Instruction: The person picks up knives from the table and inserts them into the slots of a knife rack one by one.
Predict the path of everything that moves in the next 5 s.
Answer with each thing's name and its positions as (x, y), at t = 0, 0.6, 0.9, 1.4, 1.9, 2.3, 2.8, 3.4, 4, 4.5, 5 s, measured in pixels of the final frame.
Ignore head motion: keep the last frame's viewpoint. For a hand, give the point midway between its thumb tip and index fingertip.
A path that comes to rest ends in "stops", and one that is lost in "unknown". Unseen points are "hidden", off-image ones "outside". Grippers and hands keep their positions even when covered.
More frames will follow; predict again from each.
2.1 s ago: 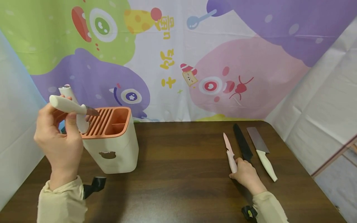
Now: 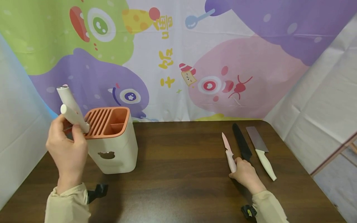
small pink knife: (230, 154) (230, 154) (230, 154) (231, 154) (232, 151) (232, 149) (232, 147) (232, 146) (230, 147) (228, 151) (226, 153)
left hand: (77, 117) (79, 118) (78, 120) (73, 122) (77, 128) (80, 129) (86, 132) (97, 133) (104, 134) (110, 135) (119, 135)
right hand: (228, 166) (229, 166) (229, 166) (232, 165) (234, 159) (236, 155) (235, 150) (238, 145) (237, 144) (235, 143) (232, 143)

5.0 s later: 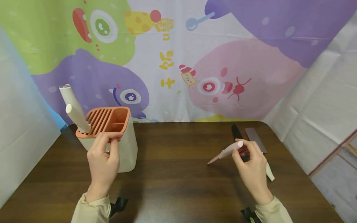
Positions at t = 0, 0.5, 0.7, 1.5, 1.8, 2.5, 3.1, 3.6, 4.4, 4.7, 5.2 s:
small pink knife: (225, 153) (222, 151) (219, 152) (208, 155) (200, 153) (191, 153) (185, 156) (184, 155) (181, 156) (179, 154) (171, 149)
left hand: (120, 134) (130, 135) (134, 135) (153, 134) (166, 137) (184, 146) (185, 149) (184, 149) (181, 147) (178, 145) (168, 139)
right hand: (231, 143) (224, 140) (221, 138) (207, 133) (199, 133) (190, 136) (183, 143) (182, 144) (184, 143) (186, 142) (191, 143)

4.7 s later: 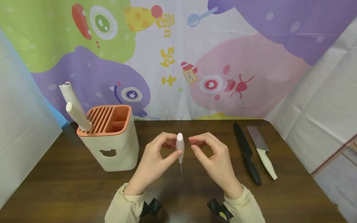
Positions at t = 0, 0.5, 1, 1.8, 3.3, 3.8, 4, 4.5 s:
small pink knife: (181, 154) (173, 148) (163, 144) (150, 137) (118, 118) (108, 114) (101, 112) (87, 111)
left hand: (179, 144) (170, 138) (160, 135) (144, 126) (107, 113) (94, 111) (88, 110) (77, 109)
right hand: (188, 141) (193, 142) (197, 146) (211, 151) (237, 157) (242, 158) (244, 160) (246, 163)

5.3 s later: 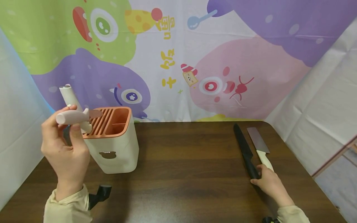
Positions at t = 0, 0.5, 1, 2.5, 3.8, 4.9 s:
small pink knife: (83, 116) (83, 118) (85, 121) (88, 127) (89, 122) (91, 117)
left hand: (76, 113) (76, 114) (80, 118) (82, 124) (86, 118) (89, 116)

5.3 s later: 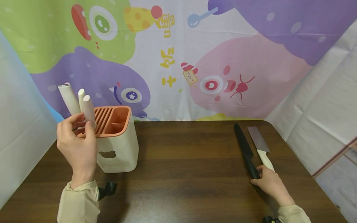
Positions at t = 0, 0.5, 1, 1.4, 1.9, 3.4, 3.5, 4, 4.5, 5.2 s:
black knife: (247, 154) (248, 154) (249, 152) (252, 148) (254, 143) (244, 132) (243, 132) (237, 130) (232, 130) (214, 133)
left hand: (88, 117) (90, 120) (92, 123) (91, 122) (96, 123) (128, 125) (129, 126) (136, 127) (143, 129) (156, 131)
right hand: (249, 171) (250, 170) (251, 165) (254, 158) (257, 148) (246, 130) (245, 129) (238, 125) (233, 122) (221, 118)

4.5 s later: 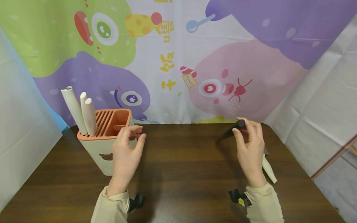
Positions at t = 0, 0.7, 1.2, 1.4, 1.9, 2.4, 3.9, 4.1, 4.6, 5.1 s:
black knife: (230, 132) (213, 134) (202, 139) (199, 139) (195, 144) (193, 147) (183, 147) (180, 147) (178, 151) (170, 149)
left hand: (143, 130) (156, 133) (169, 135) (176, 135) (191, 138) (193, 142) (183, 135) (181, 136) (175, 140) (167, 140)
right hand: (231, 123) (219, 120) (208, 118) (204, 117) (195, 117) (194, 119) (230, 134) (235, 137) (242, 141) (248, 144)

